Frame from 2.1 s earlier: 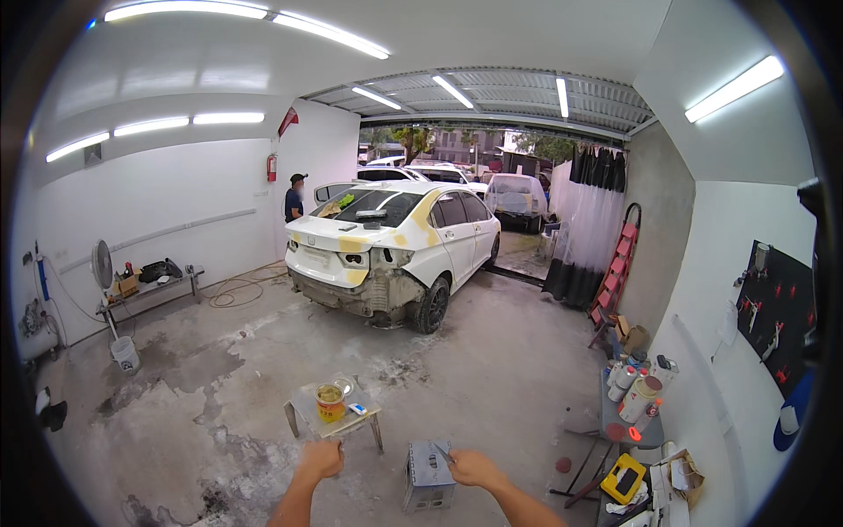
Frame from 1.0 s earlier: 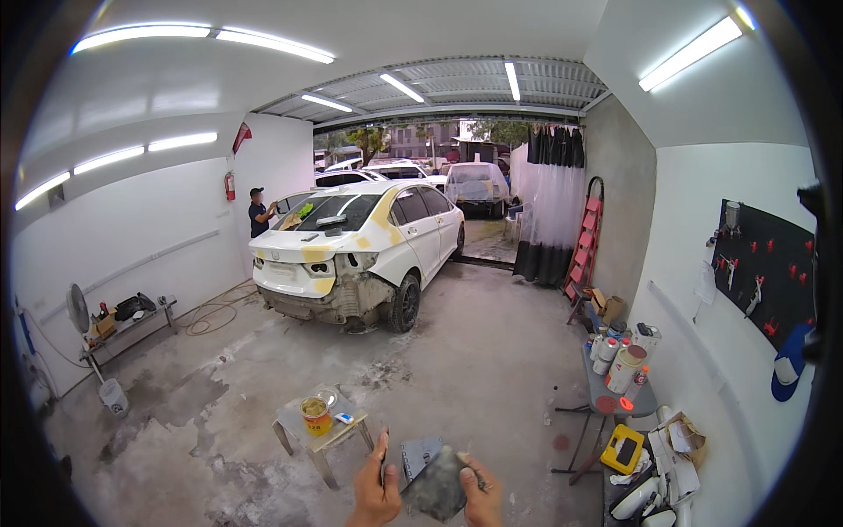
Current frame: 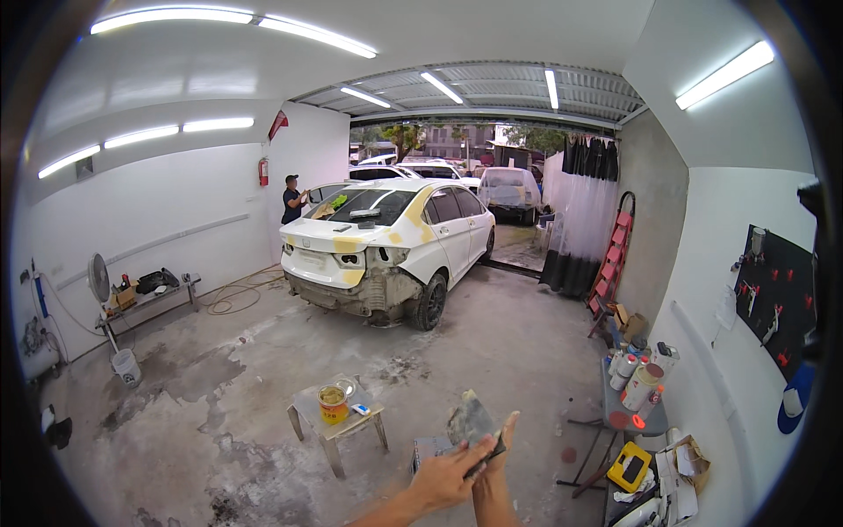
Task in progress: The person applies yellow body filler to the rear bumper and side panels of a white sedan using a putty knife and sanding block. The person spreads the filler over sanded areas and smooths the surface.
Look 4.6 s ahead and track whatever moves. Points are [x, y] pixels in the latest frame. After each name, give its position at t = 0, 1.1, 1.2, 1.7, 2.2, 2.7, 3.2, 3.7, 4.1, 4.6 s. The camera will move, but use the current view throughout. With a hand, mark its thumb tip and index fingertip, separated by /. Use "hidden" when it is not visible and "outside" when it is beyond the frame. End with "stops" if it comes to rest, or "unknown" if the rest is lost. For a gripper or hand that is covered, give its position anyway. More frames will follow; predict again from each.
flat metal filler spreader: [483, 456] [489, 489] [496, 490] [617, 476] [604, 393] [575, 342] [572, 310] [587, 275] [583, 262] [549, 250]
flat metal filler spreader: [472, 423] [489, 452] [501, 453] [608, 447] [613, 401] [586, 344] [575, 319] [591, 288] [586, 272] [557, 260]
left hand: [475, 459]/[485, 432] [493, 489]/[499, 464] [505, 492]/[512, 467] [619, 465]/[624, 443] [615, 397]/[615, 381] [576, 344]/[580, 328] [578, 313]/[577, 303] [593, 276]/[590, 270] [583, 260]/[582, 255] [556, 251]/[554, 247]
right hand: [503, 425]/[462, 413] [510, 449]/[479, 442] [529, 453]/[497, 443] [623, 458]/[590, 461] [626, 392]/[610, 408] [588, 342]/[584, 342] [588, 310]/[572, 317] [596, 285]/[586, 288] [589, 274]/[580, 282] [560, 256]/[553, 260]

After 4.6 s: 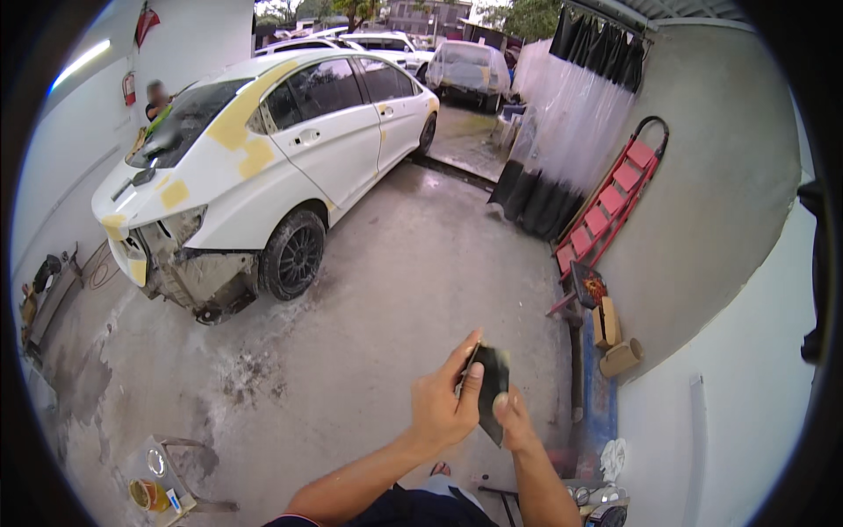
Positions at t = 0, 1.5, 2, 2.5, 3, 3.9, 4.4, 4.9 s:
flat metal filler spreader: [466, 368] [448, 322] [496, 352] [460, 315] [426, 367] [414, 336] [499, 344] [480, 307]
flat metal filler spreader: [493, 389] [500, 318] [478, 326] [486, 361] [460, 322] [457, 383] [493, 374] [493, 335]
left hand: [494, 387]/[494, 351] [454, 323]/[433, 308] [500, 369]/[515, 335] [455, 309]/[447, 296] [429, 356]/[445, 365] [397, 317]/[412, 302] [485, 348]/[512, 297] [494, 354]/[476, 266]
right hand: [507, 389]/[484, 358] [511, 310]/[516, 300] [510, 326]/[473, 324] [494, 354]/[479, 354] [472, 365]/[459, 354] [459, 405]/[458, 371] [484, 385]/[481, 342] [481, 366]/[476, 327]

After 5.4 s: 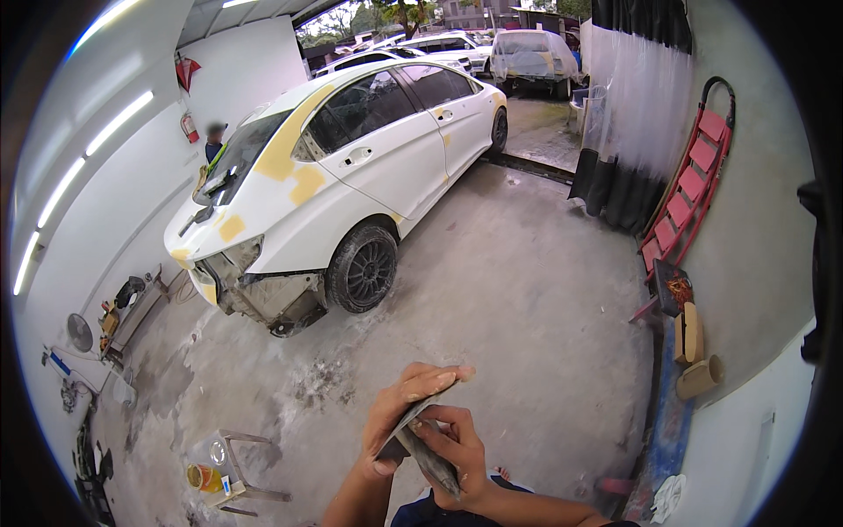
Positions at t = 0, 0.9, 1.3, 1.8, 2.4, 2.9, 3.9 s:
flat metal filler spreader: [406, 427] [489, 447] [468, 411] [445, 402] [453, 422] [495, 421] [534, 388]
flat metal filler spreader: [429, 458] [552, 362] [501, 402] [475, 452] [511, 399] [514, 384] [554, 369]
left hand: [383, 479]/[445, 374] [485, 420]/[486, 410] [458, 401]/[457, 389] [466, 447]/[455, 356] [476, 456]/[470, 373] [468, 405]/[466, 392] [415, 424]/[417, 417]
right hand: [416, 464]/[406, 426] [551, 366]/[540, 357] [497, 406]/[520, 372] [458, 455]/[462, 429] [488, 422]/[501, 376] [532, 373]/[528, 339] [544, 389]/[543, 388]

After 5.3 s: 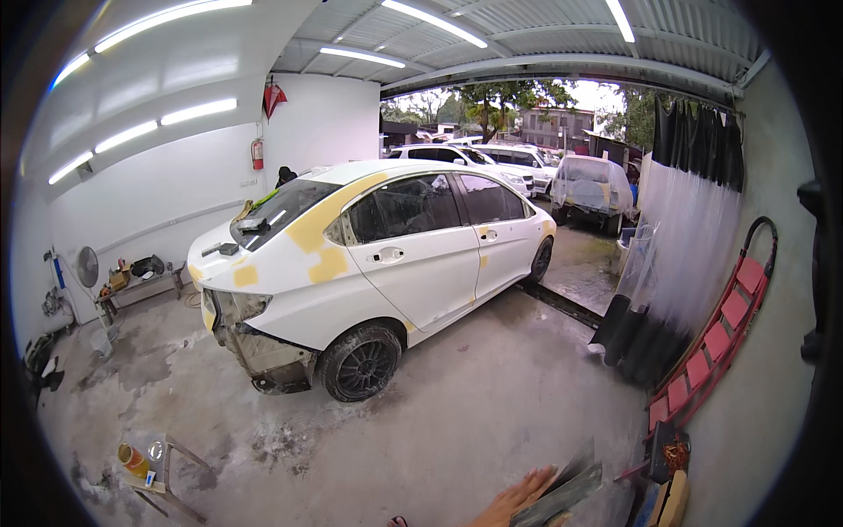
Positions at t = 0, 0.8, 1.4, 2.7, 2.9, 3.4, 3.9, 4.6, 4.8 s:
flat metal filler spreader: [551, 501] hidden hidden [264, 430] [249, 444] [161, 448] [91, 460] hidden [64, 425]
flat metal filler spreader: [577, 477] [506, 370] [499, 340] [298, 372] [252, 399] [164, 427] [102, 427] [73, 415] [69, 417]
left hand: outside/[552, 495] [374, 402]/[373, 410] [381, 352]/[387, 357] [259, 438]/[260, 441] [239, 454]/[241, 448] [150, 459]/[163, 457] [81, 466]/[87, 463] unknown
right hand: [548, 519]/[537, 493] [518, 378]/[511, 380] [503, 350]/[500, 354] [304, 370]/[290, 358] [258, 392]/[249, 387] [165, 429]/[166, 434] [104, 426]/[106, 427] [74, 412]/[76, 414] [70, 416]/[73, 420]

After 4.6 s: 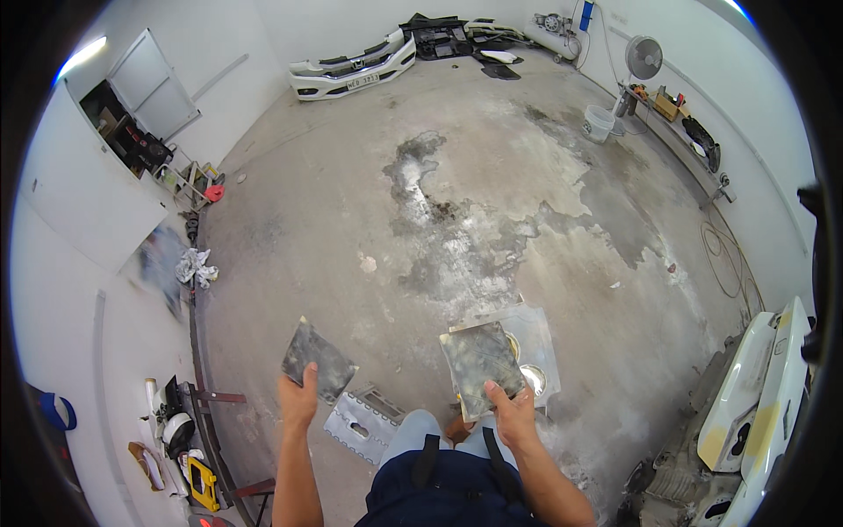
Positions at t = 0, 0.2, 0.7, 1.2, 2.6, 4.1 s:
flat metal filler spreader: [319, 361] [432, 368] [466, 304] [363, 207] [339, 249] [475, 203]
flat metal filler spreader: [483, 369] [470, 330] [480, 271] [362, 222] [397, 213] [452, 215]
left hand: [318, 363]/[318, 362] [426, 372]/[418, 353] [454, 305]/[471, 267] [375, 199]/[381, 201] [345, 213]/[349, 226] [362, 222]/[370, 198]
right hand: [489, 383]/[492, 365] [473, 353]/[474, 343] [490, 302]/[472, 307] [374, 237]/[377, 218] [410, 228]/[411, 219] [447, 214]/[456, 229]

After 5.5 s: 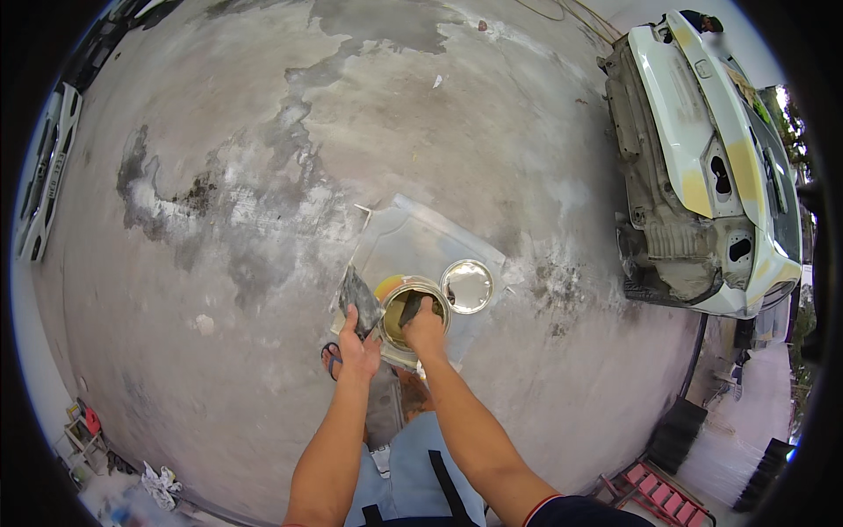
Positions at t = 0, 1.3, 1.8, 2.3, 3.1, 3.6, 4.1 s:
flat metal filler spreader: [358, 300] [355, 313] [350, 332] [502, 366] outside hidden hidden
flat metal filler spreader: [415, 311] [415, 315] [448, 353] [623, 444] hidden hidden hidden
left hand: [352, 305]/[363, 302] [344, 321]/[356, 315] [346, 330]/[337, 316] [459, 360]/[461, 304] unknown
right hand: [409, 324]/[424, 305] [415, 321]/[425, 305] [457, 372]/[462, 346] [641, 469]/[650, 445] unknown

